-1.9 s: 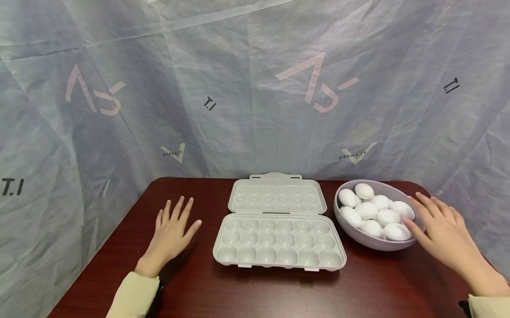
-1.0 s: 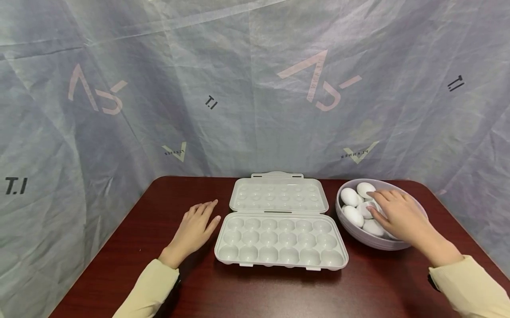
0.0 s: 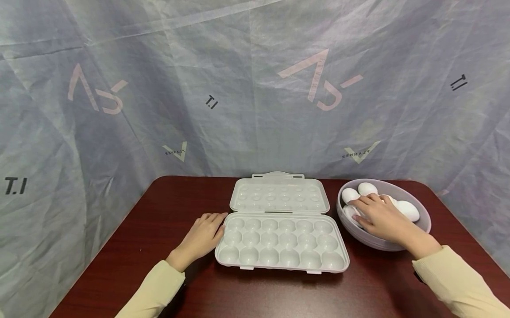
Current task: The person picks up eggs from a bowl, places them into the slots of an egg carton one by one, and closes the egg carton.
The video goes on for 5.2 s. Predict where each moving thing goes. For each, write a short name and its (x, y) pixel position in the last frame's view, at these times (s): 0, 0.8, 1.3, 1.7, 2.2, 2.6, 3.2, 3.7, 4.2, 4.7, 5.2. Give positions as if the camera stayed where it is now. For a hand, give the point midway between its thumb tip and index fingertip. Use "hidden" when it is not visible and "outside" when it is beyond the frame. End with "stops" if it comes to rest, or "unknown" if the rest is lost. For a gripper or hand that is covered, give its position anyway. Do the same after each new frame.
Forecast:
white egg: (351, 216) (350, 214) (351, 213) (352, 214) (353, 211) (349, 203) (327, 201) (301, 208) (276, 211) (255, 216) (240, 215)
right hand: (352, 212) (350, 212) (351, 212) (354, 215) (352, 210) (348, 202) (326, 200) (299, 208) (275, 211) (254, 216) (239, 215)

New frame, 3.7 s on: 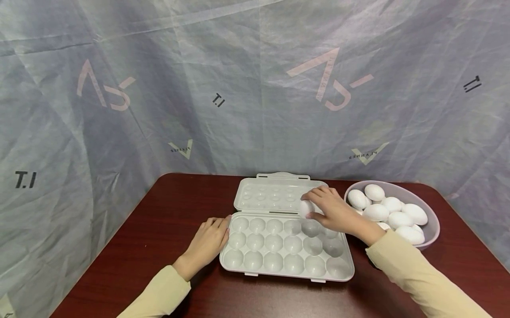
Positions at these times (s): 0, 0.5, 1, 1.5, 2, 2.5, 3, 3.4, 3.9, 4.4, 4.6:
white egg: (307, 209) (282, 211) (260, 216) (245, 215) (241, 221) stops
right hand: (305, 209) (281, 211) (259, 216) (244, 215) (241, 221) (239, 223) (240, 223) (241, 220) (263, 216) (297, 207) (308, 204)

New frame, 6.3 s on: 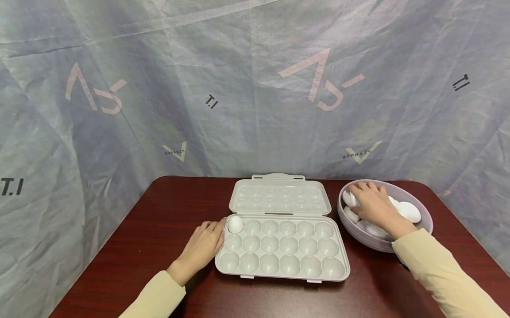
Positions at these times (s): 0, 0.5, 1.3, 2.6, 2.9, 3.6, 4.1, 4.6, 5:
white egg: (350, 198) (349, 199) (349, 199) (343, 190) (332, 191) (299, 207) (280, 217) (265, 219) (256, 219)
right hand: (352, 201) (350, 201) (350, 200) (343, 188) (331, 190) (298, 206) (278, 217) (262, 218) (254, 219)

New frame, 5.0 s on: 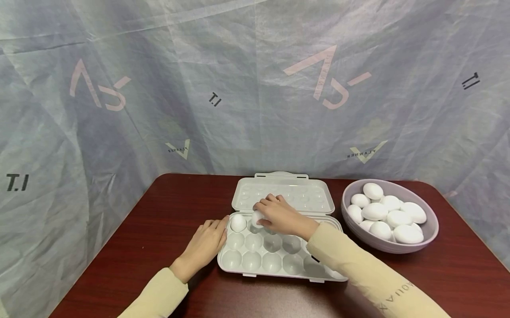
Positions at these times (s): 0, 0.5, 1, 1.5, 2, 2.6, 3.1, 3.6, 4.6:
right hand: (257, 218) (253, 222) (253, 225) (253, 224) (264, 217) (300, 209) (333, 205) (358, 208) (368, 213)

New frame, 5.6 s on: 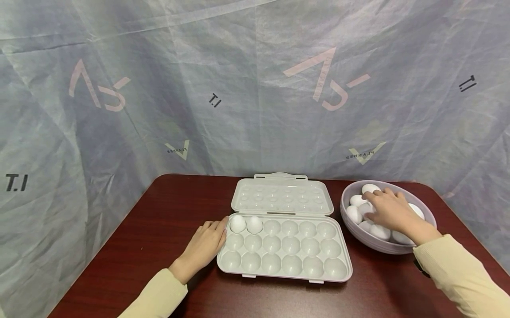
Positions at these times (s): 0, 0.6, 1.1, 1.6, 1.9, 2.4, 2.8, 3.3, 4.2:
white egg: (368, 210) (363, 204) (345, 194) (323, 201) (308, 208) (287, 216) (276, 221) (272, 224) (272, 225)
right hand: (365, 209) (361, 204) (341, 193) (319, 200) (305, 207) (285, 216) (273, 220) (270, 223) (270, 225)

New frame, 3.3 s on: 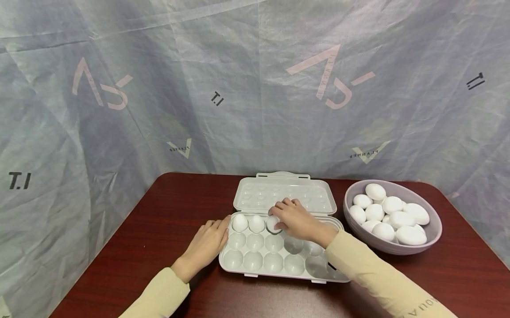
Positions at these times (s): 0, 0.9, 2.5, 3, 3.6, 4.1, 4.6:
right hand: (273, 223) (272, 225) (353, 213) (374, 222) (383, 230) stops

